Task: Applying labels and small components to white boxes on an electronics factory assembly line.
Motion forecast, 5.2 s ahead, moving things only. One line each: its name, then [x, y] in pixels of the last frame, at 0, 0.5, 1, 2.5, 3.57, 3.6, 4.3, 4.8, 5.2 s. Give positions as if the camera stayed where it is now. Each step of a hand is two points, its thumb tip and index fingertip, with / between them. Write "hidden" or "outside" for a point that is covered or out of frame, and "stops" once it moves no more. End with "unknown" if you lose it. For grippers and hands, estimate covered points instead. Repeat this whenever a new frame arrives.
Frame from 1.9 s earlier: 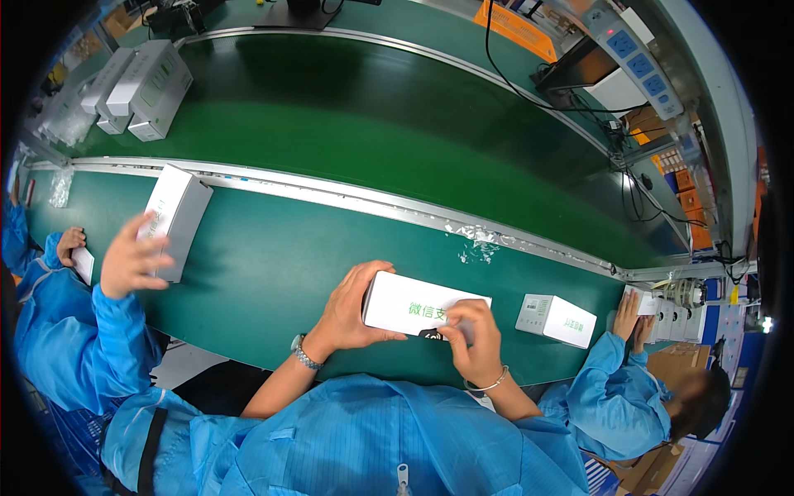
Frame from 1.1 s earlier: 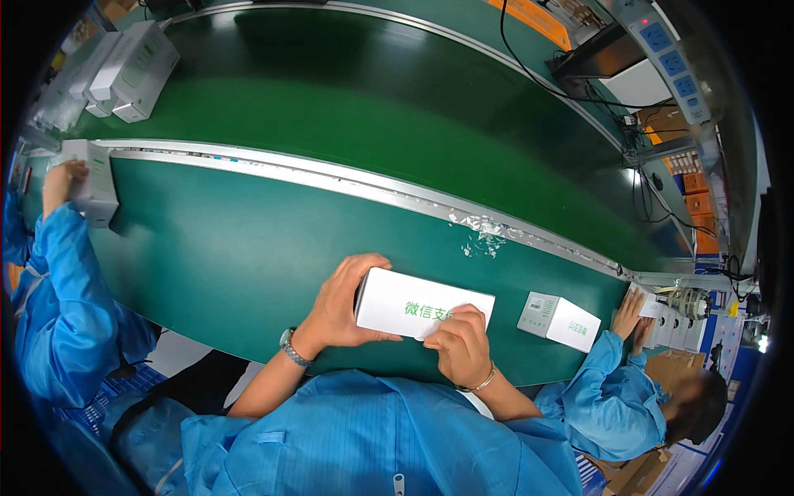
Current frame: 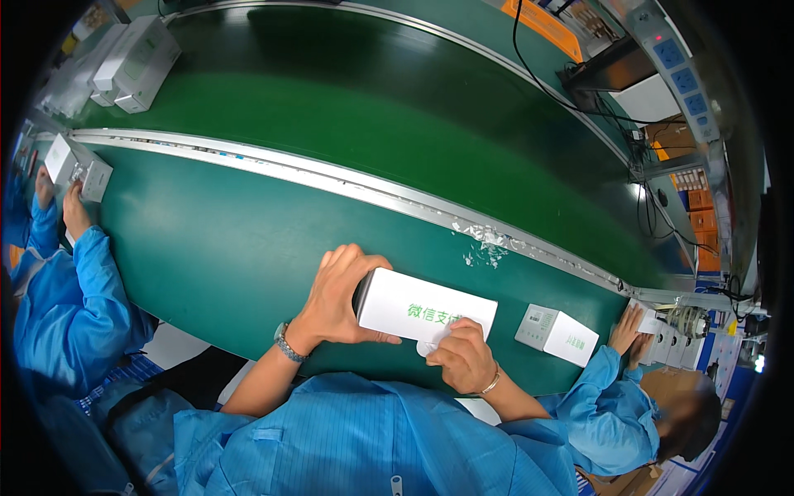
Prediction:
white box with green lettering: [426, 310] [432, 294] [429, 297] [305, 211] [76, 177] stops
white box with green lettering: [557, 334] [557, 334] [557, 334] [557, 334] [442, 338] [446, 338] [430, 304] [209, 194] [154, 184]
white box with green lettering: hidden hidden hidden hidden [594, 336] [594, 336] [594, 336] [594, 336] [460, 308]
round black sticker: [427, 348] [437, 338] [486, 305] [498, 229] stops
round black sticker: hidden hidden hidden hidden [602, 337] [602, 337] [602, 337] [602, 337] [472, 341]
left hand: [399, 338]/[389, 272] [401, 327]/[393, 257] [399, 330]/[394, 259] [303, 249]/[301, 244] [402, 370]/[398, 298] [398, 368]/[393, 298] [390, 327]/[384, 264] [175, 232]/[144, 210] [376, 349]/[367, 250]
right hand: [426, 360]/[432, 352] [437, 345]/[441, 342] [498, 309]/[499, 307] [575, 312]/[589, 305] [442, 364]/[466, 309] [452, 365]/[480, 306] [440, 340]/[461, 270] [582, 338]/[625, 342] [462, 344]/[495, 298]

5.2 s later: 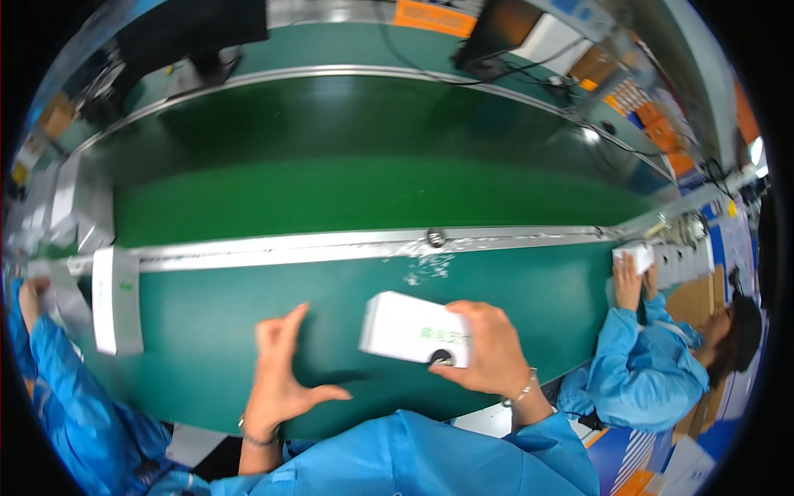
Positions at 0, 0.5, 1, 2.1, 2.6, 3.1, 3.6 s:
white box with green lettering: [417, 331] [363, 337] [309, 327] hidden hidden [361, 300] [210, 313]
round black sticker: [442, 360] [372, 362] hidden hidden hidden [388, 383] [439, 242]
left hand: [350, 398]/[303, 308] [349, 371]/[314, 317] [351, 368]/[301, 305] [303, 401]/[232, 327] [327, 374]/[260, 300] [341, 336]/[303, 285] [217, 359]/[170, 330]
right hand: [440, 365]/[451, 307] [380, 367]/[385, 350] [379, 351]/[396, 337] [383, 345]/[385, 343] [391, 344]/[394, 341] [399, 372]/[407, 375] [442, 248]/[448, 247]

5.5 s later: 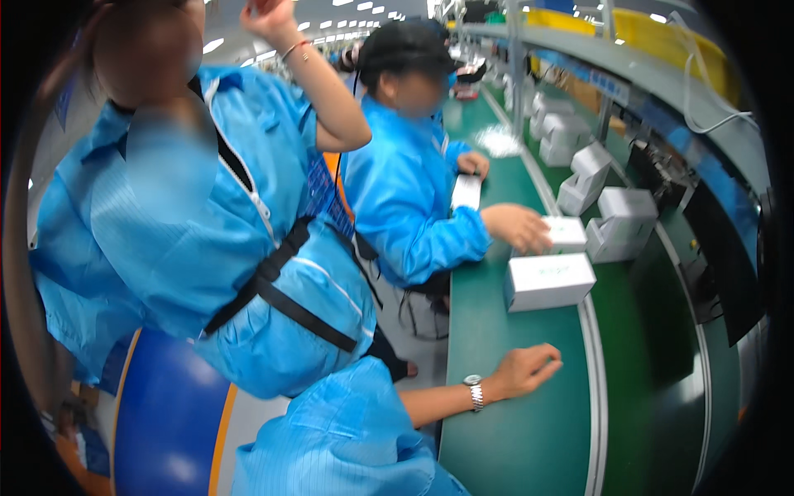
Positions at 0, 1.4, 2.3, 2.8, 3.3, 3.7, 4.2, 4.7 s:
white box with green lettering: hidden outside outside outside [564, 485] [581, 475] [578, 488] outside
left hand: [555, 367]/[550, 358] [489, 488]/[543, 460] [487, 490]/[538, 457] [500, 493]/[547, 461] outside/[599, 461] outside/[597, 459] outside/[585, 466] outside/[583, 463]

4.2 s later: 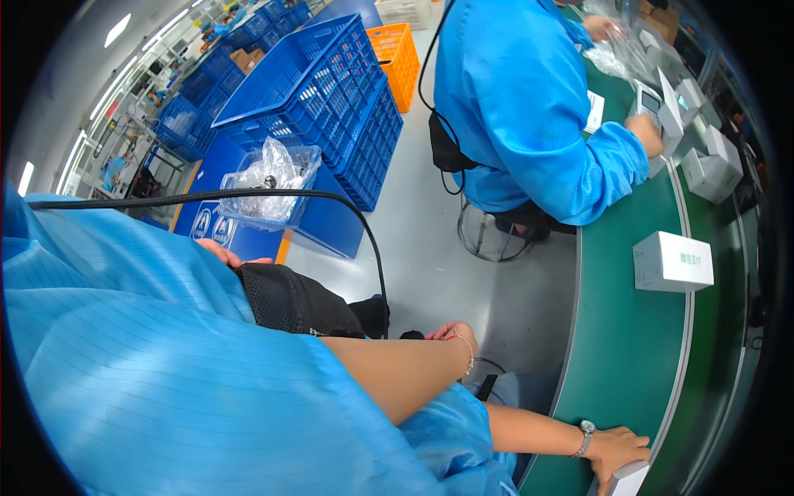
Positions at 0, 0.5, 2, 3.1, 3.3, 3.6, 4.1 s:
white box with green lettering: [628, 480] [619, 493] [632, 257] [670, 303] stops
white box with green lettering: hidden hidden outside [620, 446] [618, 450] [609, 478] [615, 491]
left hand: outside/[638, 459] outside/[638, 455] [614, 264]/[604, 208] [582, 487]/[629, 448] [588, 481]/[634, 441] [585, 480]/[634, 442] [579, 472]/[627, 445]

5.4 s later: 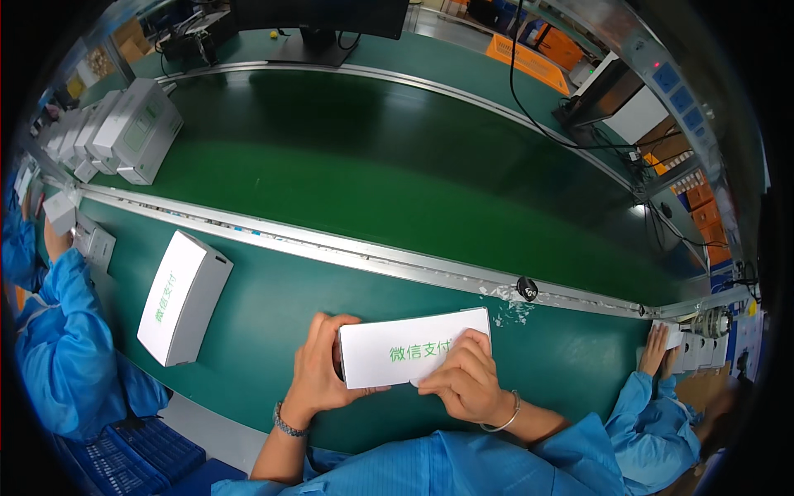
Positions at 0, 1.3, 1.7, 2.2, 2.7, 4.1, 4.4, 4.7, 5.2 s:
white box with green lettering: [414, 348] [208, 300] stops
white box with green lettering: [667, 335] [667, 335] [667, 335] [667, 335] [607, 350] [489, 374] stops
round black sticker: [418, 383] [520, 288] [529, 289] stops
round black sticker: hidden hidden hidden [665, 346] [596, 368] [468, 393] [474, 393] stops
left hand: [388, 387]/[357, 325] [219, 354]/[173, 355] [427, 353]/[429, 330] [440, 336]/[439, 333] [428, 328]/[422, 330] [435, 392]/[430, 333] [440, 391]/[435, 334] stops
right hand: [419, 388]/[425, 384] [519, 288]/[525, 289] [525, 296]/[544, 281] [499, 330]/[505, 336] [599, 361]/[637, 351] [473, 396]/[480, 388] [480, 395]/[490, 388] [472, 389]/[481, 385] [478, 397]/[488, 391]

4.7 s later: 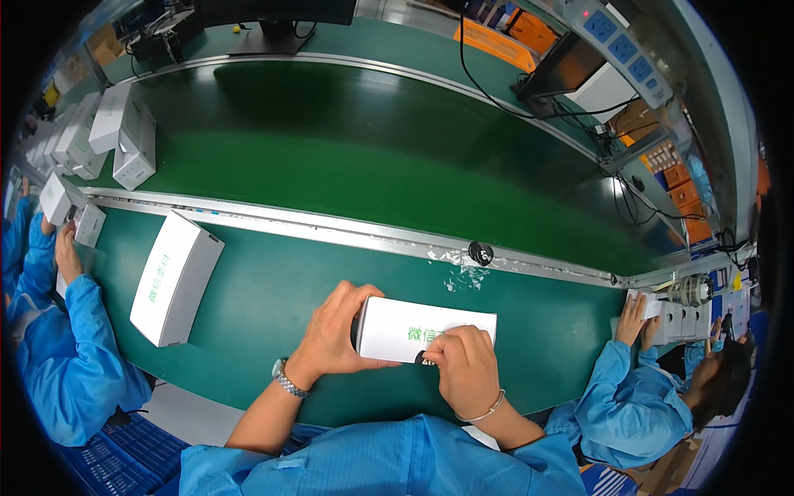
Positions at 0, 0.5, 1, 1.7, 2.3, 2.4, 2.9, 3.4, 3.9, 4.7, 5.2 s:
white box with green lettering: [427, 334] [426, 333] [425, 328] [276, 301] [147, 281] stops
white box with green lettering: [644, 305] [644, 305] [644, 305] [644, 305] [644, 305] [644, 305] [644, 305] [644, 305] [583, 316] [399, 309] [398, 309]
round black sticker: [426, 358] [430, 360] [427, 375] [482, 254] stops
round black sticker: hidden hidden hidden hidden hidden hidden hidden hidden [598, 315] [405, 355] [402, 357]
left hand: [396, 358]/[383, 299] [398, 360]/[384, 298] [397, 361]/[383, 299] [272, 347]/[218, 308] [353, 331]/[351, 309] [343, 289]/[341, 266] [202, 269]/[203, 264] [384, 325]/[389, 318] [387, 314]/[390, 298] [351, 356]/[350, 294] [356, 352]/[350, 293]
right hand: [426, 353]/[433, 347] [431, 360]/[440, 353] [433, 387]/[432, 387] [486, 257]/[493, 259] [480, 261]/[502, 231] [470, 272]/[481, 252] [419, 306]/[419, 305] [526, 288]/[556, 269] [572, 329]/[608, 303] [399, 362]/[416, 345] [401, 362]/[414, 347]

